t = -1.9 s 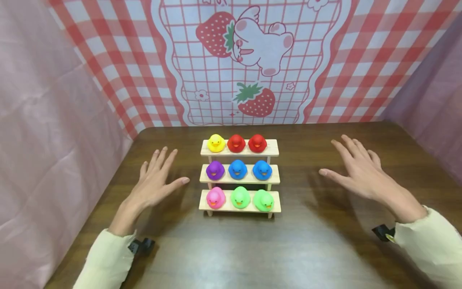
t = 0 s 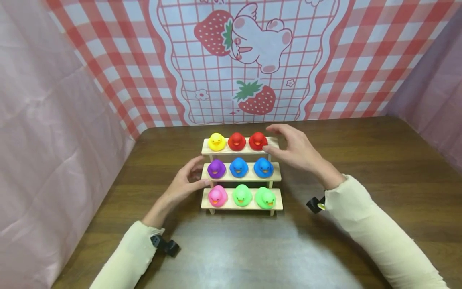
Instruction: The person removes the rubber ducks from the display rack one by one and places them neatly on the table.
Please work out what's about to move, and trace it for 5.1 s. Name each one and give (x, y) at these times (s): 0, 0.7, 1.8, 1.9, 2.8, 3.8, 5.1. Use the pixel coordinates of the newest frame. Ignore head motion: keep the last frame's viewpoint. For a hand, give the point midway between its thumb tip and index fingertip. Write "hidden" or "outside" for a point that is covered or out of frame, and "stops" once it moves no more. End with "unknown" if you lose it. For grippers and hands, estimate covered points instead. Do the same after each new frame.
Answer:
red rubber duck: (258, 142) (258, 141) (258, 141) (258, 141) (270, 138) (298, 140) (310, 152)
right hand: (272, 139) (263, 140) (262, 140) (262, 140) (277, 137) (305, 139) (316, 151)

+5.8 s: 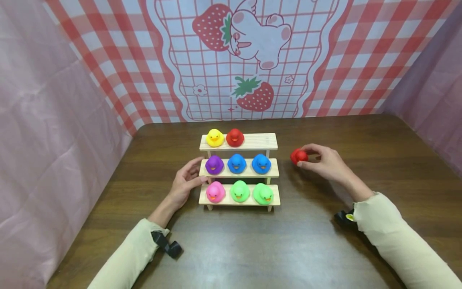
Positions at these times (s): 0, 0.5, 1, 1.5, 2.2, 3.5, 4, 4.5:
red rubber duck: (299, 157) (296, 161) (292, 163) stops
right hand: (305, 157) (301, 160) (298, 162) (298, 165) (300, 162) (284, 132) (268, 130) (250, 130)

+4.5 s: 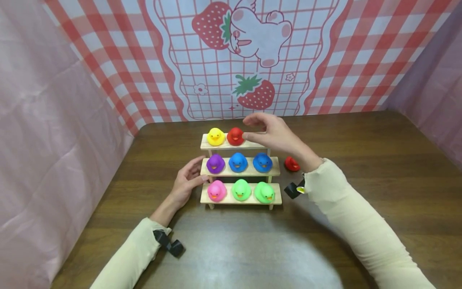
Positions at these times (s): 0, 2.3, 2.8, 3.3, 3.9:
red rubber duck: (236, 136) (236, 137) (239, 137) (248, 135) (262, 135)
right hand: (250, 129) (242, 136) (245, 135) (255, 133) (269, 132)

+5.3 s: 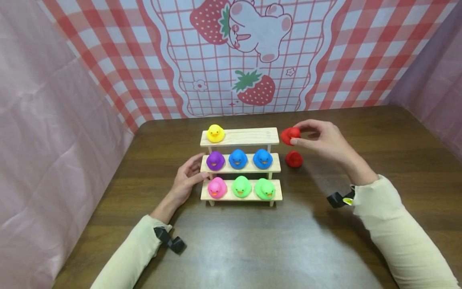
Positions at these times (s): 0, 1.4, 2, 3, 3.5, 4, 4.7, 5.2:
red rubber duck: (290, 136) (306, 148) (311, 154) (311, 159) stops
right hand: (298, 135) (315, 147) (319, 152) (318, 157) (319, 159) (321, 150) (308, 138) (294, 131)

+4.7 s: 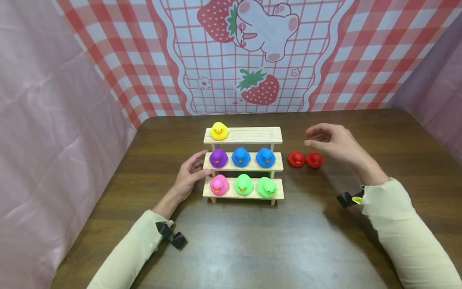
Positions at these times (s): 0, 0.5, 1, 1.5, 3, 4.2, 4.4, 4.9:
right hand: (312, 138) (298, 131) (280, 126) (264, 126) (225, 126) (224, 129) stops

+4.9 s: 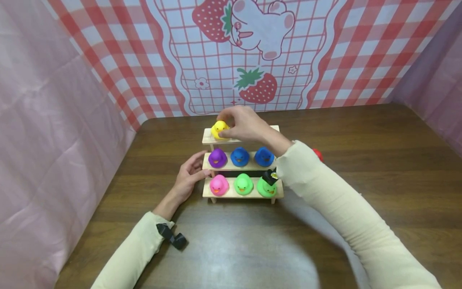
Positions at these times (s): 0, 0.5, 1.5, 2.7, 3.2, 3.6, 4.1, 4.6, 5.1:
yellow rubber duck: (220, 130) (230, 129) (258, 121) (296, 128) (314, 138) (324, 143) (332, 149) (332, 156) (332, 158)
right hand: (225, 129) (235, 127) (264, 119) (305, 126) (321, 136) (331, 142) (339, 148) (340, 155) (340, 157)

